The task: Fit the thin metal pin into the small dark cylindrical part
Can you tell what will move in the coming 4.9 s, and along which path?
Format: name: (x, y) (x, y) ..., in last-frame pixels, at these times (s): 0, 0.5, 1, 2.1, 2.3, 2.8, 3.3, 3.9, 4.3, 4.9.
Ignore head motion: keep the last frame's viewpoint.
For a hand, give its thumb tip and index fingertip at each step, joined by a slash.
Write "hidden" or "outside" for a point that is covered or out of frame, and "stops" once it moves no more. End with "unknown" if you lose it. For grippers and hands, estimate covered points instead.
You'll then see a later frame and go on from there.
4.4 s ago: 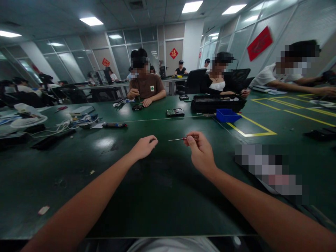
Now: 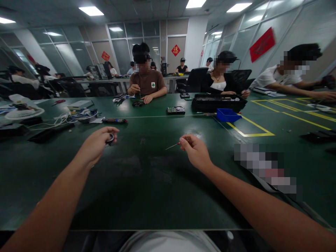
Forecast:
small dark cylindrical part with silver rim: (109, 139) (156, 144) (159, 147) stops
left hand: (113, 139)/(118, 132) (157, 149)/(160, 139) (160, 151)/(163, 142) stops

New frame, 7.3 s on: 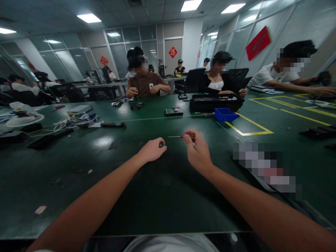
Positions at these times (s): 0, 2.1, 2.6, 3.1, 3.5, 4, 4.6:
thin metal pin tool with red handle: (182, 137) (180, 138) (180, 138) (180, 138) (179, 139) (177, 143) (176, 150)
small dark cylindrical part with silver rim: (161, 144) hidden hidden hidden (19, 177) (91, 152) (161, 150)
right hand: (185, 135)/(183, 133) (183, 136)/(181, 135) (182, 137)/(180, 135) (182, 137)/(180, 136) (182, 137)/(180, 136) (178, 139)/(177, 140) (175, 143)/(178, 148)

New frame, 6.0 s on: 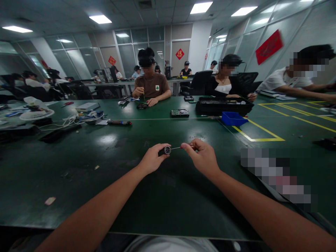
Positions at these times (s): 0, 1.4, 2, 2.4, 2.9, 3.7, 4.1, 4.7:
right hand: (183, 144)/(187, 150) (189, 138)/(188, 142) (184, 145)/(182, 145) (183, 145)/(181, 145) (185, 144)/(183, 144) (187, 144)/(185, 145) stops

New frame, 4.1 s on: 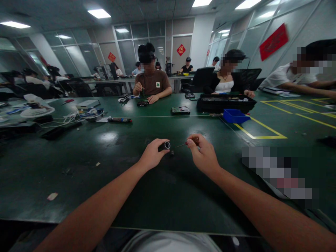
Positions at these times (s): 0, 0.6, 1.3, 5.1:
small dark cylindrical part with silver rim: (165, 146) (164, 149) (170, 151) hidden
left hand: (167, 150)/(169, 141) (170, 150)/(169, 148) (176, 153)/(170, 153) unknown

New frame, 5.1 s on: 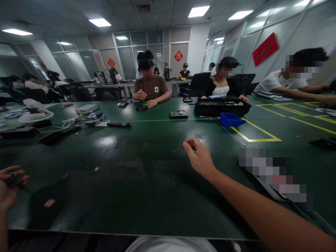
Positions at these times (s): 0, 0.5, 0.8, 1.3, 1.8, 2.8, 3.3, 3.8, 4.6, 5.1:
small dark cylindrical part with silver rim: hidden hidden hidden (42, 168) (127, 143) (163, 150) (164, 150) stops

